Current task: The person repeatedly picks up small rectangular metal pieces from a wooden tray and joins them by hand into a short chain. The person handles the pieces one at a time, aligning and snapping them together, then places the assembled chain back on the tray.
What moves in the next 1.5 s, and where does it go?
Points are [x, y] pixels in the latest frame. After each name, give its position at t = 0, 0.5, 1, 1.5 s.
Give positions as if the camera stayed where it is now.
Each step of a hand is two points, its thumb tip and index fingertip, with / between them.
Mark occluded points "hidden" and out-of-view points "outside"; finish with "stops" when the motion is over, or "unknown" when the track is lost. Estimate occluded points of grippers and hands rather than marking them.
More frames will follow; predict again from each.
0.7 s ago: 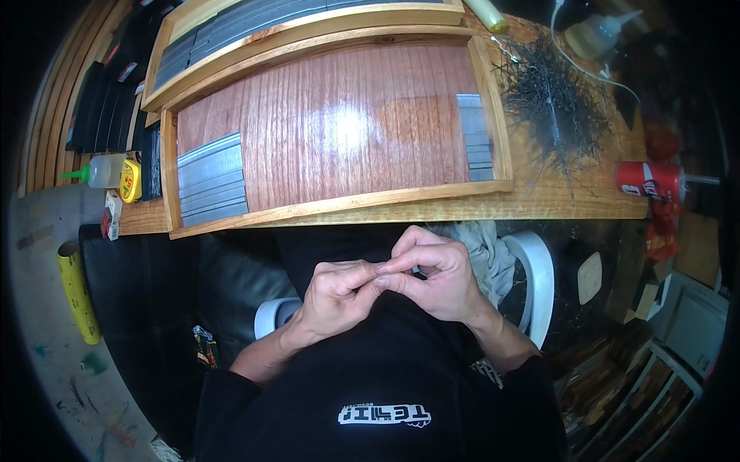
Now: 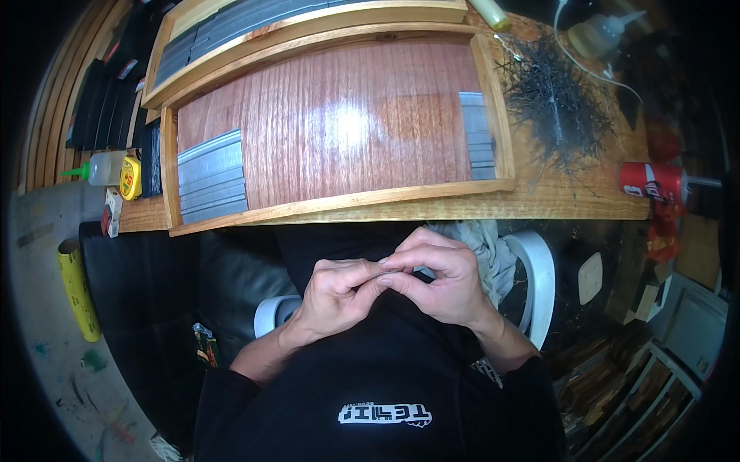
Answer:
left hand: [389, 281]/[396, 266] [389, 281]/[396, 267] [394, 276]/[395, 264] [381, 266]/[387, 253]
right hand: [383, 278]/[383, 266] [384, 277]/[388, 270] [388, 275]/[391, 267] [453, 249]/[457, 246]

